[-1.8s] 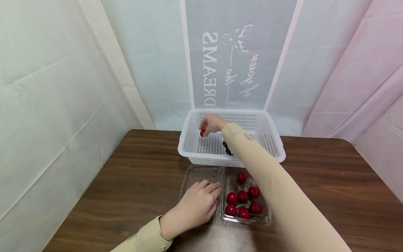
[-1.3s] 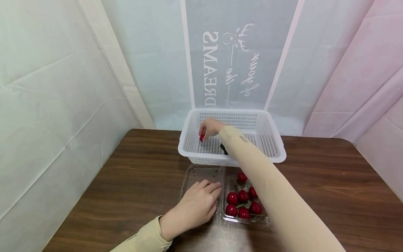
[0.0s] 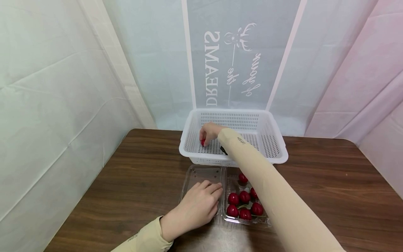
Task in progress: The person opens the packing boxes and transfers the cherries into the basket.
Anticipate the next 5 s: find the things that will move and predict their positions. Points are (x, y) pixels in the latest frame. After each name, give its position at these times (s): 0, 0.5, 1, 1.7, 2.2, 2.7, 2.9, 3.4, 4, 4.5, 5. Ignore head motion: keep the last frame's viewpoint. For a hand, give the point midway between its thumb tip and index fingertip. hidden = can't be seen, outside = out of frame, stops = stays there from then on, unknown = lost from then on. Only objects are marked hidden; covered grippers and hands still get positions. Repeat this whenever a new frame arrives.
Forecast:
right hand: (205, 144) (204, 142) (205, 135) (209, 132) (216, 134) (225, 137) (229, 139) (232, 145) (238, 158) (246, 172) (251, 188)

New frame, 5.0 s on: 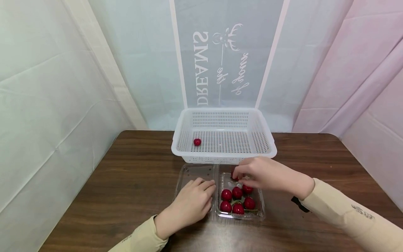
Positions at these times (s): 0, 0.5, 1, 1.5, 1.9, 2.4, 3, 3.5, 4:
red cherry: (249, 203) (249, 203) (249, 203) (248, 203) (247, 202) (243, 199) stops
right hand: (242, 183) (245, 195) (251, 203) (251, 205) (250, 205) (245, 205) stops

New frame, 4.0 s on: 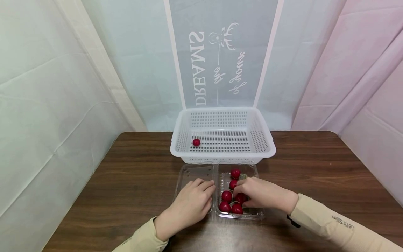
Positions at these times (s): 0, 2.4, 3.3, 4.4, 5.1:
red cherry: (241, 198) (246, 181) (245, 166) (233, 150) (225, 141)
right hand: (243, 205) (248, 185) (246, 171) (236, 155) (228, 145)

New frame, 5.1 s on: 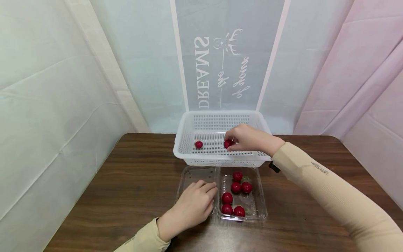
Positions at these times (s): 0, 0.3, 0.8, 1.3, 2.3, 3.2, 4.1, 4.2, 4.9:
red cherry: (228, 144) (225, 142) (219, 141) (214, 138) (209, 132) (206, 132) (207, 138) (206, 138) (206, 141)
right hand: (230, 149) (226, 147) (220, 145) (216, 142) (211, 136) (209, 135) (209, 141) (209, 141) (209, 144)

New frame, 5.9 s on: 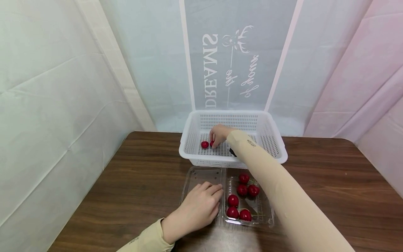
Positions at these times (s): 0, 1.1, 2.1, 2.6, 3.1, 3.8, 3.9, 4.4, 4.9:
right hand: (215, 146) (212, 135) (221, 132) (229, 138) (235, 145) (244, 158) (245, 159) (248, 168) (252, 178)

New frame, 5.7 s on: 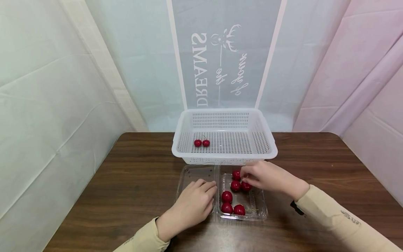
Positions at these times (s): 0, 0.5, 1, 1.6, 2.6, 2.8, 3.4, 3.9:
right hand: (247, 182) (247, 187) (248, 190) (248, 192) (246, 189) (245, 189) (245, 186) (244, 184)

